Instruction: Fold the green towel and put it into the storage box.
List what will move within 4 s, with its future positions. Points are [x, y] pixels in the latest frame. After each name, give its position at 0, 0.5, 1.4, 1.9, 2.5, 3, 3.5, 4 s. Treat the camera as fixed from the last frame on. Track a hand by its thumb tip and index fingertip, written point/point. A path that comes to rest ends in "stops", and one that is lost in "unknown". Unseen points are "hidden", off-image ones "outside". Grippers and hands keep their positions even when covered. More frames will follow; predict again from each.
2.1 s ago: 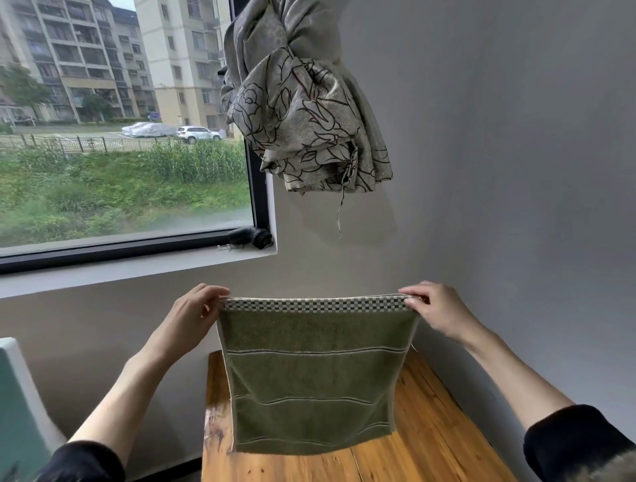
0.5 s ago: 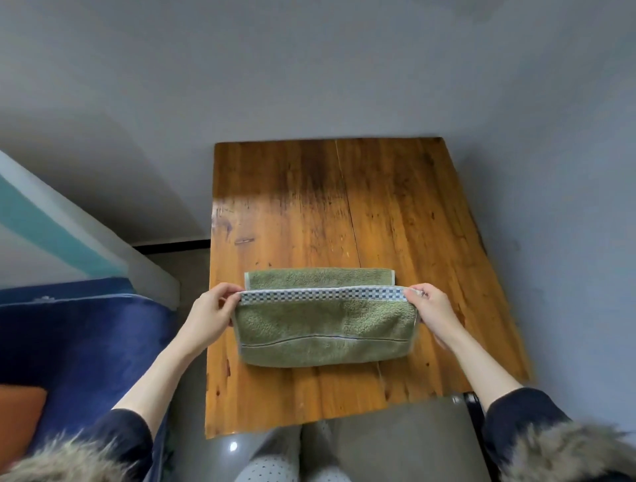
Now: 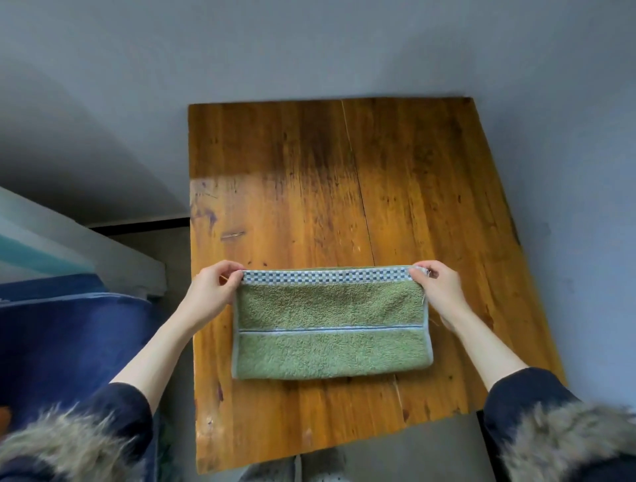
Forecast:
green towel: [332, 323] [327, 319] [333, 320] [332, 321] [331, 318] [306, 284] [323, 280] [344, 275]
left hand: [241, 269]/[247, 270] [238, 270]/[237, 265] [289, 299]/[280, 271] [250, 315]/[250, 287] [243, 341]/[228, 347] [222, 298]/[218, 292] [298, 269]/[293, 250] [375, 331]/[365, 288]
right hand: [408, 267]/[407, 265] [409, 264]/[409, 259] [377, 288]/[392, 260] [345, 317]/[353, 283] [314, 347]/[314, 314] [301, 309]/[302, 276] [349, 292]/[346, 273] [384, 280]/[375, 280]

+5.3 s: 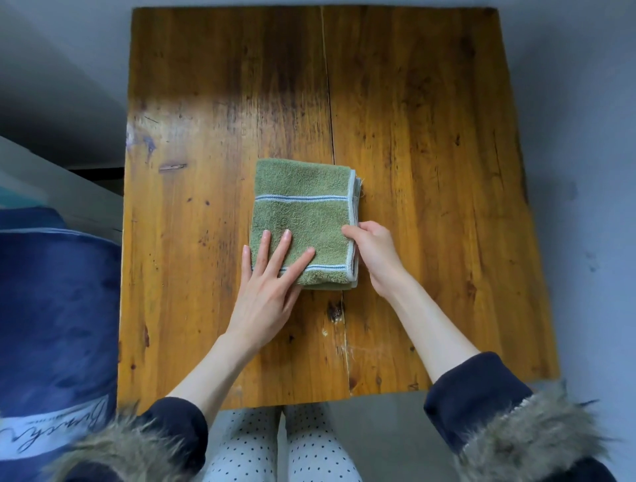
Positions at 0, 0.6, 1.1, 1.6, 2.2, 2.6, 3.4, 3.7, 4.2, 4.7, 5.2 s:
green towel: [305, 224] [304, 225] [305, 226] [308, 227] [306, 230] [307, 229] [301, 274] [249, 314] outside outside outside
left hand: [296, 281]/[308, 245] [288, 281]/[311, 248] [301, 279]/[311, 247] [299, 218]/[294, 184] [297, 256]/[292, 224] [271, 235]/[270, 200] [263, 269]/[256, 252] [201, 320]/[190, 297] outside outside outside
right hand: [342, 227]/[342, 230] [340, 272]/[343, 276] [353, 241]/[359, 243] [319, 207]/[331, 176] [319, 251]/[330, 216] [345, 223]/[360, 221] [335, 260]/[343, 247] [290, 294]/[293, 269] outside outside outside

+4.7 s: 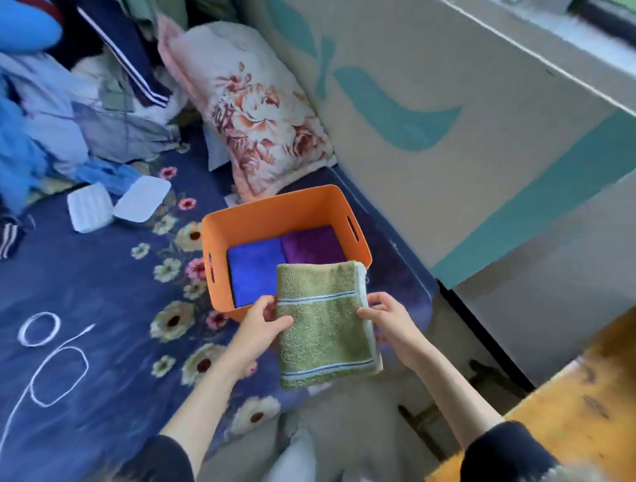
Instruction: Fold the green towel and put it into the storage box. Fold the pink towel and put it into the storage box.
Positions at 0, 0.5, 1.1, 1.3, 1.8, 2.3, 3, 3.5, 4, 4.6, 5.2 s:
green towel: [325, 323] [265, 257] [257, 261] [257, 262] [258, 268] [255, 265] [255, 265] hidden hidden hidden hidden
left hand: [292, 318]/[288, 304] [238, 258]/[233, 253] [231, 262]/[225, 257] [233, 266]/[227, 245] [259, 292]/[245, 249] [264, 259]/[260, 244] [403, 306]/[427, 275] unknown
right hand: [359, 313]/[359, 306] [290, 246]/[291, 241] [280, 258]/[278, 253] [281, 257]/[283, 252] [272, 285]/[265, 251] [279, 256]/[286, 228] [437, 339]/[495, 314] unknown

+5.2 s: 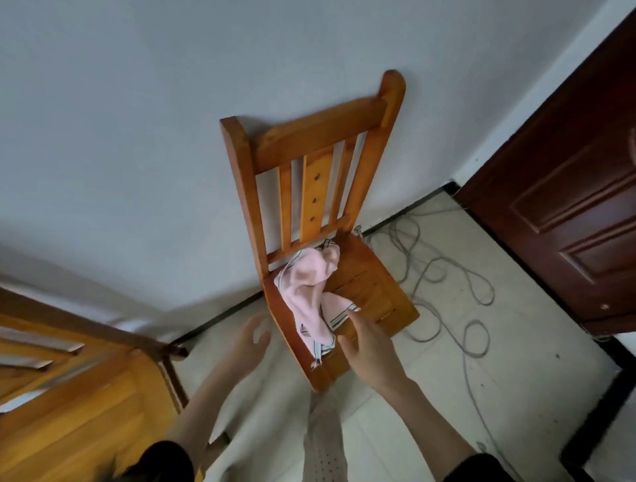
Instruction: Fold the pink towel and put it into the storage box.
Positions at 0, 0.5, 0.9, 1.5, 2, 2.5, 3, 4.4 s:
pink towel: [311, 297] [311, 297] [311, 291] [319, 286] [298, 264] outside hidden hidden
left hand: [270, 331]/[264, 314] [290, 297]/[284, 294] [290, 287]/[289, 285] [322, 260]/[320, 264] [252, 204]/[253, 211] unknown
right hand: [337, 330]/[344, 304] [312, 306]/[305, 289] [312, 319]/[305, 300] [323, 252]/[316, 248] [303, 201]/[311, 201] outside unknown

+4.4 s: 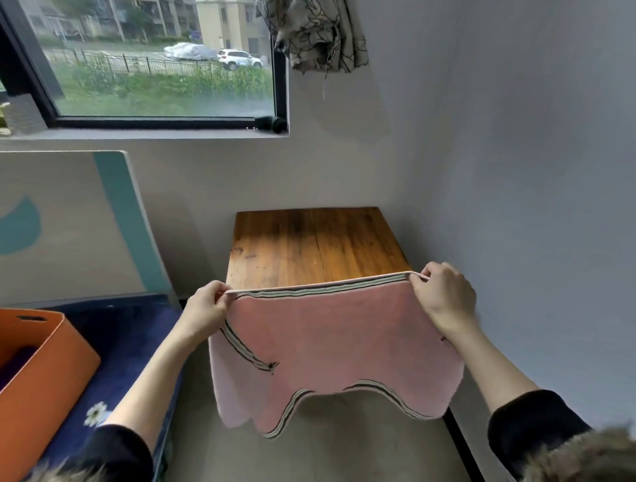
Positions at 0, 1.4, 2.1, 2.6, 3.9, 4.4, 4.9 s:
pink towel: [336, 343] [323, 274] [307, 273] [301, 272] [308, 277] [307, 286] [321, 278]
left hand: [231, 290]/[234, 294] [274, 284]/[274, 281] [237, 268]/[240, 270] [231, 271]/[225, 263] [239, 309]/[236, 299] [346, 296]/[348, 285] [356, 293]/[354, 282]
right hand: [415, 269]/[423, 280] [329, 272]/[332, 265] [293, 302]/[300, 288] [285, 301]/[296, 281] [296, 305]/[301, 295] [400, 299]/[401, 304] [417, 288]/[418, 287]

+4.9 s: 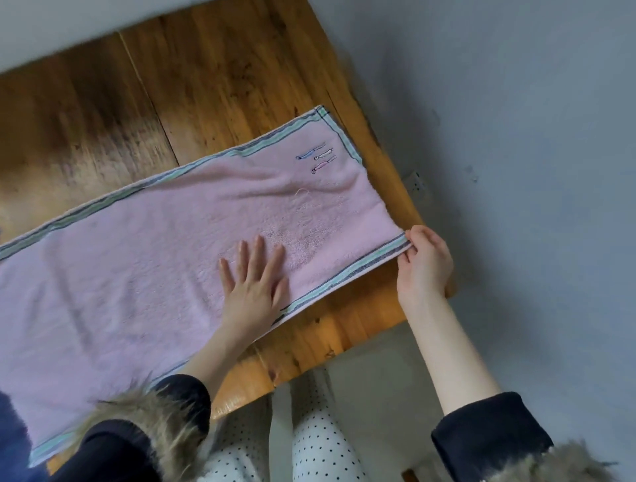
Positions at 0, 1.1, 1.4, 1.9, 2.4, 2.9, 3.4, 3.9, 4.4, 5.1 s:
pink towel: [199, 273] [266, 218] [298, 251] [310, 235] [336, 174] [257, 235] [248, 270] [266, 262] [261, 267] [32, 288]
left hand: [285, 278]/[278, 243] [394, 218]/[393, 210] [346, 167]/[344, 161] [322, 95]/[310, 96] outside outside [106, 286]/[119, 282] [145, 296]/[140, 283] [147, 287]/[131, 274] outside
right hand: [409, 235]/[411, 229] [422, 233]/[417, 229] [462, 219]/[456, 214] [491, 175]/[478, 178] outside [564, 96]/[544, 84] [328, 374]/[319, 361] [309, 369]/[330, 366] [322, 368]/[321, 356] unknown

